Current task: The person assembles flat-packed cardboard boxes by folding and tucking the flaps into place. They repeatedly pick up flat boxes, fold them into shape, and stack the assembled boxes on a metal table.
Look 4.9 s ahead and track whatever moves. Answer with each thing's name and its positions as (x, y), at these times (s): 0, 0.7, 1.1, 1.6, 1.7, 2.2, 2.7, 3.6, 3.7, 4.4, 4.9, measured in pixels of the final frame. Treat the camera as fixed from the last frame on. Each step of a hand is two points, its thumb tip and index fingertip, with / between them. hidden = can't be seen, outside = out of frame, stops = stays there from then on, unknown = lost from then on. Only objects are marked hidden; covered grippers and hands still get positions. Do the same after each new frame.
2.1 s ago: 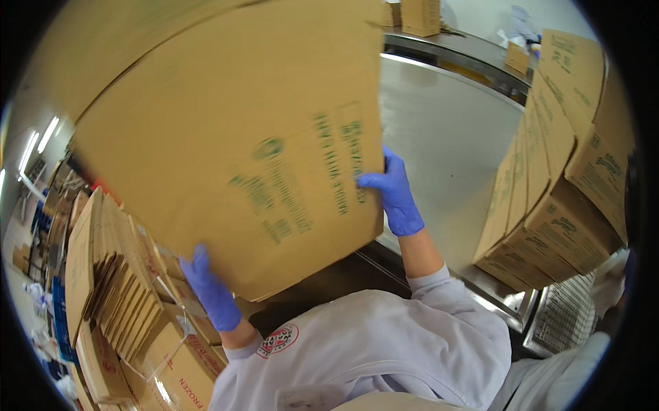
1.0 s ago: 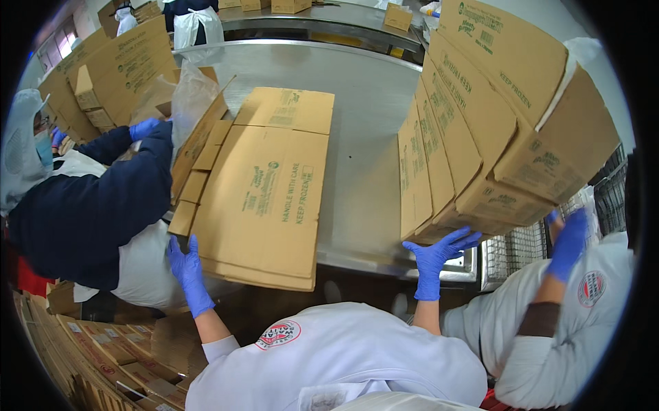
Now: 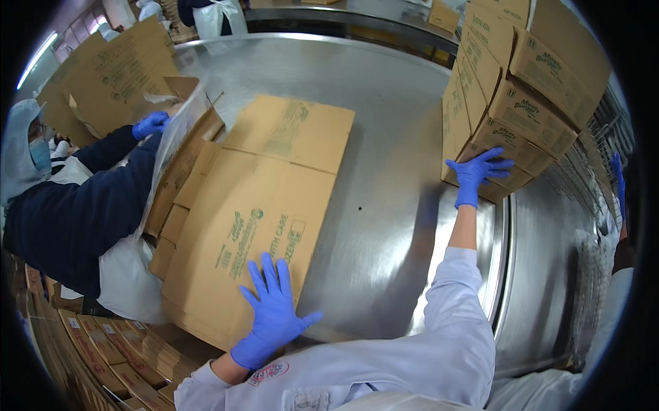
tall stack of packed cardboard boxes: (515, 108) (496, 78) stops
cardboard box with green print: hidden (306, 218) (401, 269) (398, 327) (416, 325) (489, 366) (518, 357) (482, 344) (491, 364) (512, 306) (494, 305)
left hand: (305, 311)/(270, 261) (294, 278)/(300, 232) (307, 268)/(325, 250) (390, 360)/(413, 339) (381, 348)/(384, 344) outside/(497, 384) (488, 396)/(463, 405) outside unknown
right hand: (450, 159)/(502, 149) (401, 169)/(419, 135) (489, 280)/(499, 247) (445, 278)/(434, 246) (448, 283)/(436, 251) (528, 336)/(512, 299) (562, 327)/(546, 328) (474, 323)/(485, 303) (484, 334)/(490, 314) (599, 321)/(582, 318) (583, 311)/(577, 309)

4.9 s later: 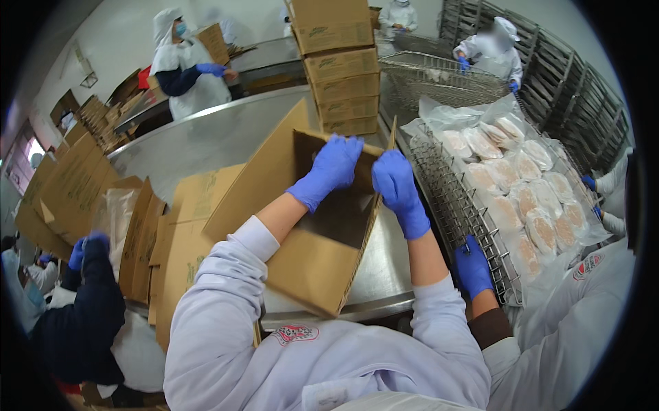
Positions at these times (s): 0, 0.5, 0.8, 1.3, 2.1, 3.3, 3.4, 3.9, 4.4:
cardboard box with green print: (309, 216) (320, 206) (335, 215) (352, 112) (360, 210) (361, 186) (350, 195) (347, 221) (338, 226)
left hand: (343, 168)/(356, 144) (297, 133)/(296, 134) (340, 169)/(331, 148) (262, 129)/(277, 124) (307, 209)/(308, 176) (320, 201)/(311, 165) (307, 215)/(300, 177) (341, 227)/(321, 192) (351, 232)/(330, 208)
right hand: (363, 172)/(368, 176) (326, 179)/(338, 181) (342, 203)/(344, 194) (478, 155)/(455, 122) (381, 248)/(412, 215) (436, 226)/(444, 215) (425, 232)/(437, 217) (366, 243)/(389, 259) (329, 277)/(352, 255)

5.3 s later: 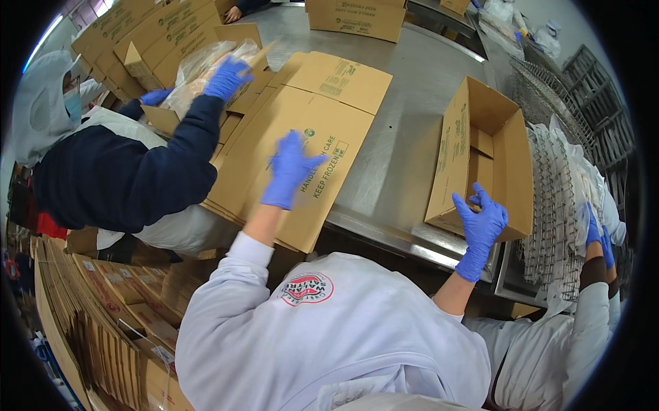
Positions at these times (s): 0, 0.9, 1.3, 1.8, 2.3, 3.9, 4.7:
cardboard box with green print: (304, 144) (302, 134) (284, 119) (326, 131) (327, 122) (282, 113) (289, 128)
left hand: (320, 165)/(289, 135) (237, 151)/(248, 125) (209, 160)/(231, 106) (265, 162)/(297, 181) (310, 184)/(314, 198) (305, 87)/(319, 74) (289, 97)/(264, 65)
right hand: (455, 199)/(479, 184) (477, 200)/(496, 179) (474, 198)/(488, 176) (470, 193)/(472, 180) (474, 193)/(477, 180) (317, 78)/(333, 91) (308, 41)/(305, 30)

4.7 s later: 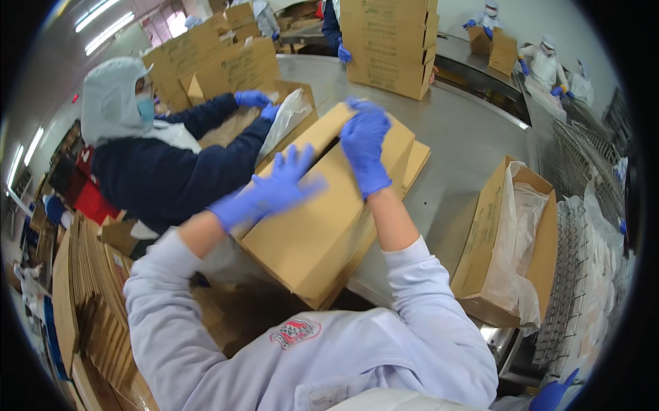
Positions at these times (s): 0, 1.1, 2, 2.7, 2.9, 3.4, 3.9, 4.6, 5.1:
cardboard box with green print: (324, 200) (428, 122) (521, 229) (513, 205) (530, 234) stops
cardboard box with green print: hidden hidden (335, 187) (335, 187) (335, 187) (328, 208) (331, 204) (325, 204) (299, 196)
left hand: (326, 174)/(309, 136) (352, 212)/(311, 33) (461, 300)/(448, 310) (479, 273)/(472, 253) (440, 266)/(447, 232) (347, 247)/(361, 216) (289, 189)/(288, 162) (304, 293)/(342, 258) (292, 226)/(274, 228)
right hand: (350, 117)/(348, 105) (540, 178)/(559, 139) (540, 203)/(554, 170) (477, 208)/(510, 167) (491, 228)/(514, 197) unknown

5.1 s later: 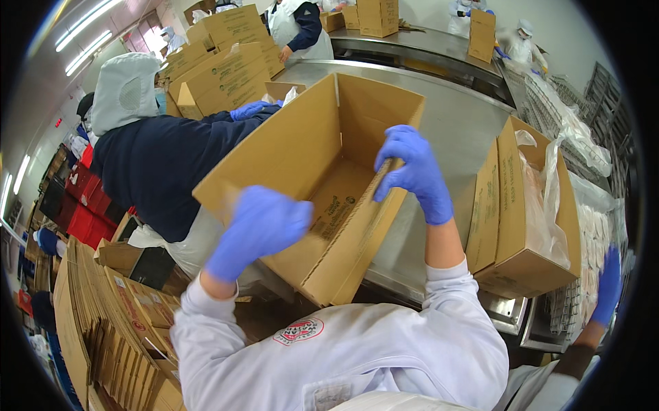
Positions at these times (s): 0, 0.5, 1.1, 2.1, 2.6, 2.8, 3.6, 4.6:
cardboard box with green print: (314, 190) (318, 183) (325, 205) (483, 167) hidden (587, 245) (547, 181) (557, 183)
left hand: (311, 220)/(291, 224) (369, 118)/(388, 90) (330, 197)/(303, 163) (410, 110)/(389, 2) (578, 285)/(586, 219) (527, 283)/(510, 294) (431, 142)/(421, 144) (549, 257)/(545, 163)
right hand: (373, 201)/(383, 164) (369, 195)/(388, 166) (372, 112)/(383, 105) (556, 219)/(589, 183) unknown

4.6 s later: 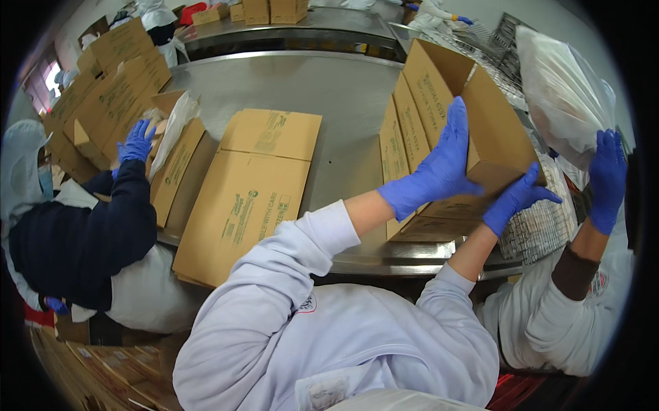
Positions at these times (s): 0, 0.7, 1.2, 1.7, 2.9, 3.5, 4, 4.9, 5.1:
cardboard box with green print: (252, 187) (252, 173) (240, 215) (177, 226) (247, 197) (219, 199) (377, 100) (481, 96) (470, 89)
left hand: (477, 194)/(450, 106) (263, 167)/(264, 148) (248, 196)/(249, 177) (220, 225)/(217, 229) (244, 147)/(233, 135) (208, 169)/(202, 140) unknown
right hand: (532, 157)/(558, 205) (442, 176)/(488, 163) (280, 142)/(276, 107) (303, 140)/(290, 158) (239, 194)/(253, 188) (274, 191)/(276, 167) (547, 169)/(553, 147) (494, 85)/(499, 74) (487, 86)/(497, 71)

